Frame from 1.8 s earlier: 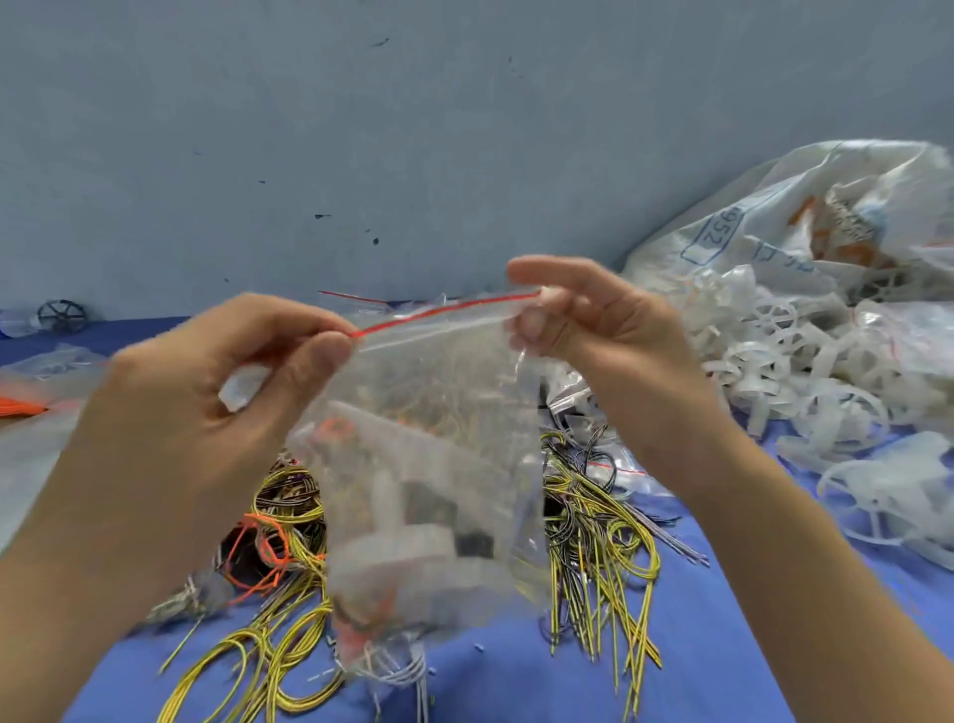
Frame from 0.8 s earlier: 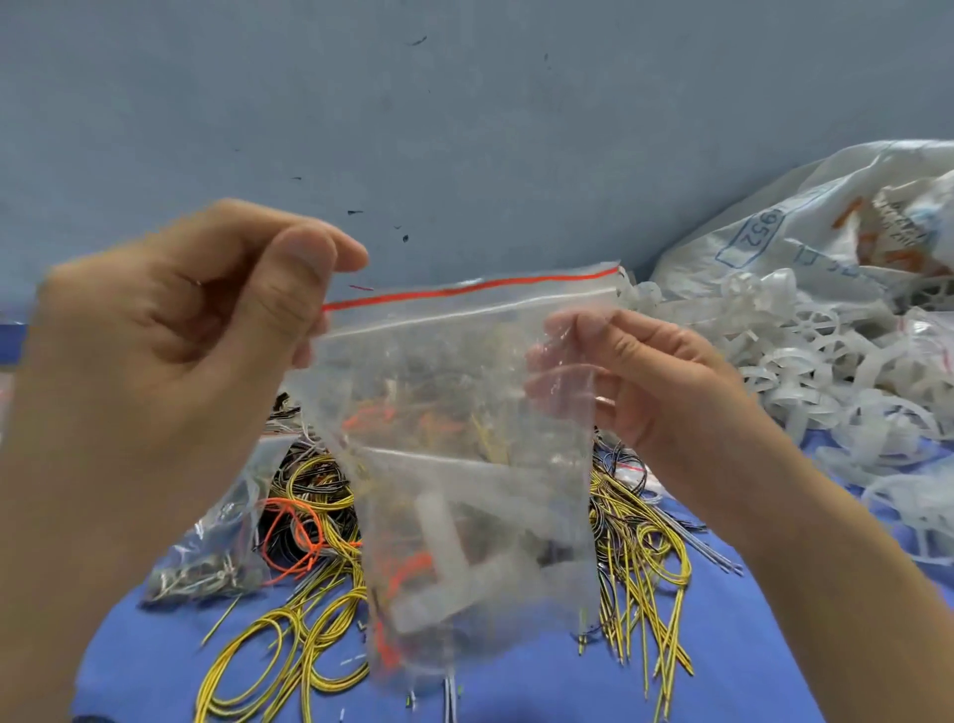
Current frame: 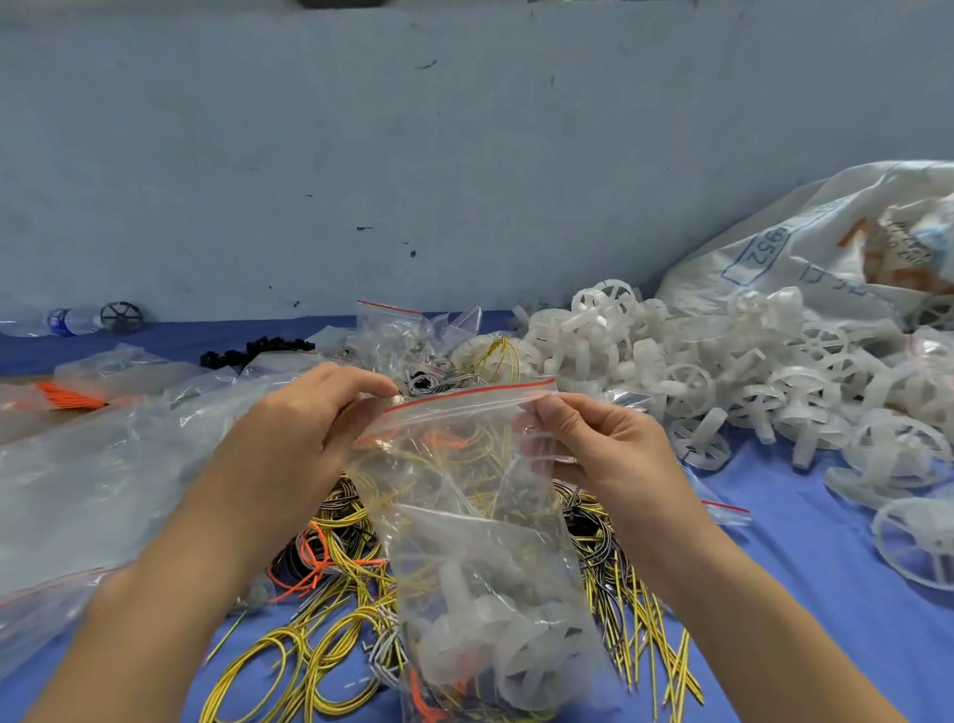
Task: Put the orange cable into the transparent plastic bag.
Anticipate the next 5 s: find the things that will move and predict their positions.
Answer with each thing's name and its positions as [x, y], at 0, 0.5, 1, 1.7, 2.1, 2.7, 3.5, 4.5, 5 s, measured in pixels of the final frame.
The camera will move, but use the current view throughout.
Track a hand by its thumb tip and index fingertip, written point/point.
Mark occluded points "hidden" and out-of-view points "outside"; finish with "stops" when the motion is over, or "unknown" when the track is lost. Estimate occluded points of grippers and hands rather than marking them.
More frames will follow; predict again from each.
clear zip bag filled with white wheels and cables: [484, 552] [496, 564] [495, 563] [493, 572] [499, 570] [499, 571] [532, 525] [528, 537] [528, 546]
left hand: [383, 409]/[398, 395] [485, 408]/[488, 402] [484, 415]/[481, 420] [487, 425]/[481, 456] [488, 435]/[480, 450] [484, 460]/[457, 477] [413, 425]/[412, 427] [444, 399]/[448, 396] [464, 399]/[474, 397]
right hand: [544, 402]/[516, 403] [533, 408]/[496, 391] [526, 395]/[492, 416] [520, 438]/[479, 432] [501, 425]/[482, 437] [503, 422]/[500, 431] [595, 380]/[585, 379] [513, 399]/[504, 391] [482, 404]/[480, 409]

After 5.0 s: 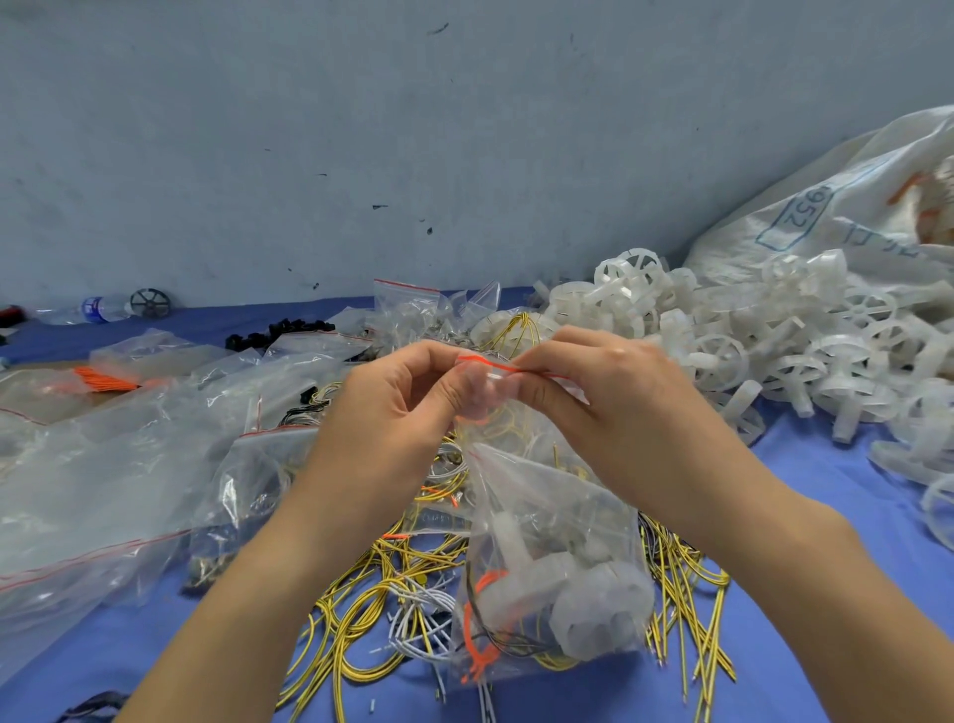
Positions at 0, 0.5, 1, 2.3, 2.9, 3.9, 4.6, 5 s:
clear zip bag filled with white wheels and cables: [552, 519] [540, 510] [522, 506] [537, 513] [540, 505] [555, 483] [566, 527] [560, 533]
left hand: [482, 370]/[493, 368] [428, 366]/[443, 386] [402, 373]/[418, 389] [534, 373]/[529, 377] [489, 384]/[483, 412] [471, 351]/[497, 356] [515, 358]/[521, 368] [542, 348]/[545, 362]
right hand: [502, 374]/[500, 380] [554, 362]/[549, 370] [580, 355]/[578, 357] [545, 367]/[526, 371] [571, 350]/[561, 368] [599, 337]/[558, 329] [521, 386]/[540, 395] [544, 378]/[557, 393]

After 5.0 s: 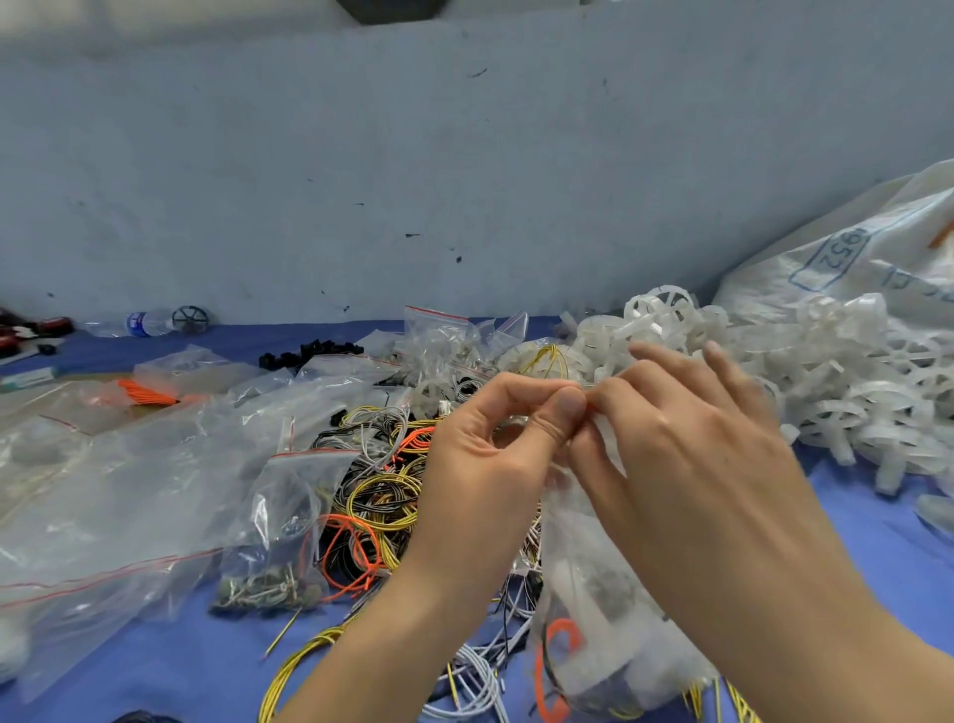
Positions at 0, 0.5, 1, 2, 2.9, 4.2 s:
clear zip bag filled with white wheels and cables: [604, 581] [610, 553] [596, 540] [596, 521] [622, 530] [629, 522]
left hand: [589, 393]/[589, 406] [528, 383]/[532, 401] [489, 385]/[495, 391] [575, 341]/[573, 338] [690, 380]/[655, 383] [546, 391]/[546, 411]
right hand: [589, 422]/[599, 436] [586, 407]/[601, 428] [663, 376]/[643, 403] [673, 383]/[645, 375] [669, 387]/[650, 381] [705, 375]/[688, 387]

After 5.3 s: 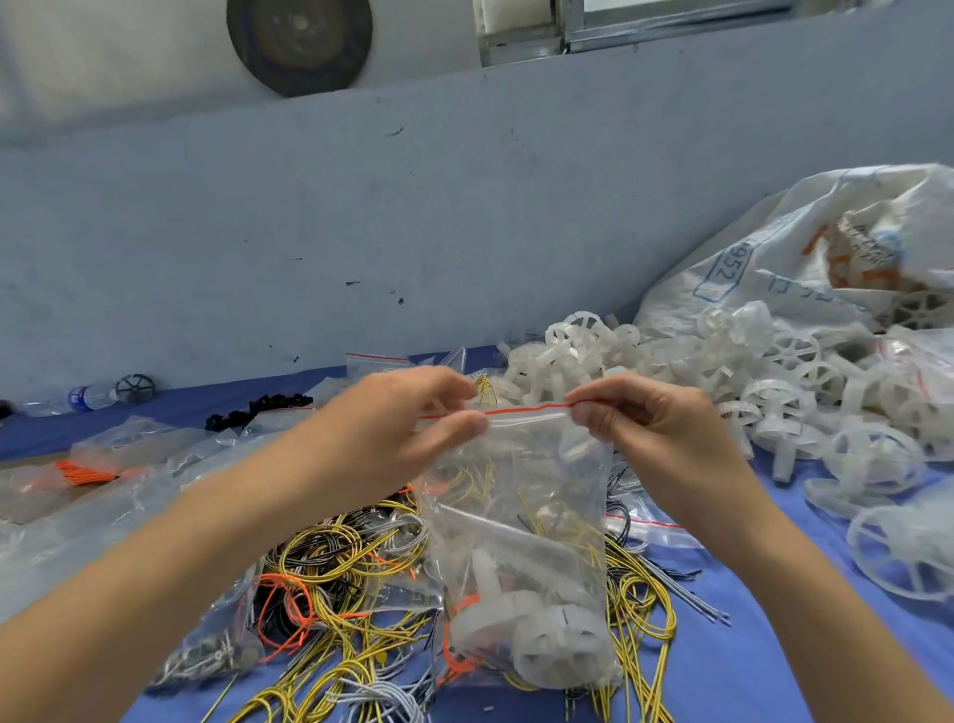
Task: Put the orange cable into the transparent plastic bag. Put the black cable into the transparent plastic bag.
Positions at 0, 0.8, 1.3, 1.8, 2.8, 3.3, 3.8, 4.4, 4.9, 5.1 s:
clear zip bag filled with white wheels and cables: [522, 544] [546, 537] [850, 359] outside hidden hidden hidden hidden hidden hidden
clear zip bag with red seal: hidden hidden hidden hidden hidden hidden outside outside [391, 451] [534, 518]
left hand: [487, 422]/[486, 398] [471, 414]/[461, 433] [710, 240]/[736, 245] outside [493, 338]/[494, 343] [175, 552]/[180, 539] [145, 650]/[143, 595] outside/[18, 375] [334, 498]/[355, 491] [432, 558]/[442, 583]
right hand: [571, 413]/[563, 404] [610, 395]/[607, 394] outside outside [575, 321]/[585, 326] [247, 526]/[264, 515] [233, 534]/[237, 513] [242, 456]/[272, 424] [511, 431]/[509, 443] [631, 477]/[638, 477]

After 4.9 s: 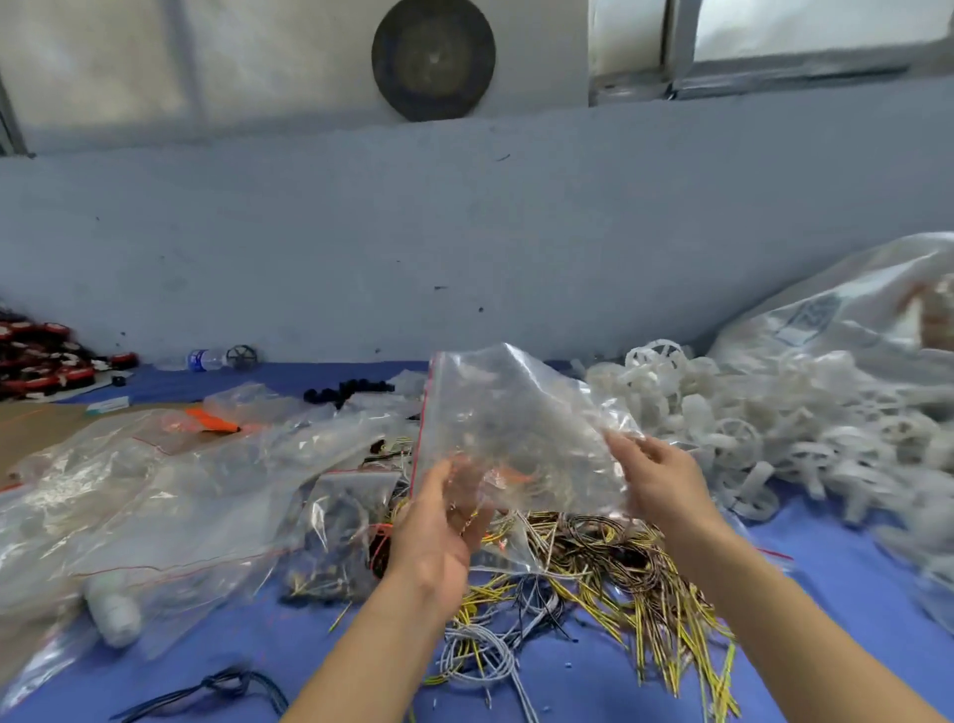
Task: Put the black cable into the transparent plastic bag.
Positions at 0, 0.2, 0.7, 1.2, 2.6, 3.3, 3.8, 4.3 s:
clear zip bag with red seal: [514, 432] [619, 511] [656, 536] [647, 537] [647, 537] [647, 537] [657, 542] [647, 542]
coiled yellow cable: [444, 519] [444, 519] [444, 519] [461, 520] [511, 533] [533, 512] [522, 531] [546, 579]
left hand: [460, 464]/[475, 461] [526, 531]/[532, 554] [455, 497]/[452, 502] [432, 515]/[426, 508] [496, 490]/[492, 509] [519, 529]/[537, 554] [499, 546]/[499, 585] [514, 570]/[498, 607]
right hand: [610, 433]/[602, 443] [708, 491]/[712, 493] [560, 551]/[569, 515] [568, 519]/[569, 488] [523, 569]/[511, 576] [528, 533]/[515, 540] [554, 570]/[559, 546] [577, 565]/[578, 581]

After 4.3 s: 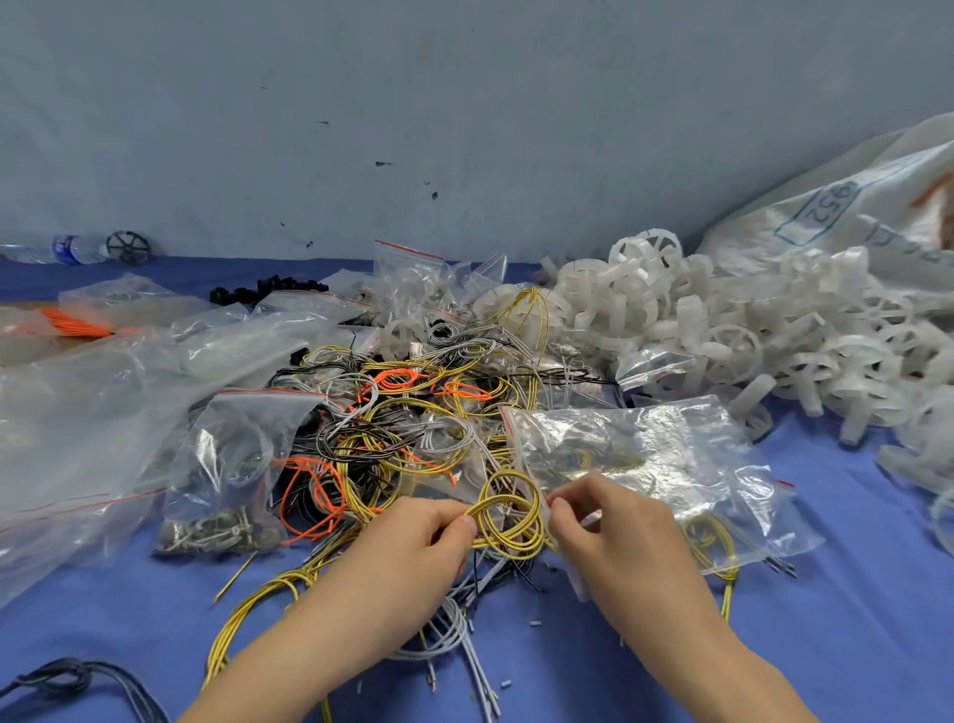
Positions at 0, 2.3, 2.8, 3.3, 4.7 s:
clear zip bag with red seal: [648, 477] [592, 479] [526, 599] [536, 586] [639, 587]
coiled yellow cable: [510, 516] hidden hidden [590, 555] hidden
coiled gray-white cable: [443, 438] [443, 438] [443, 438] [443, 438] [552, 382]
right hand: [552, 504]/[553, 523] [457, 509]/[435, 496] [576, 417]/[560, 434] [581, 485]/[606, 528] [556, 389]/[531, 406]

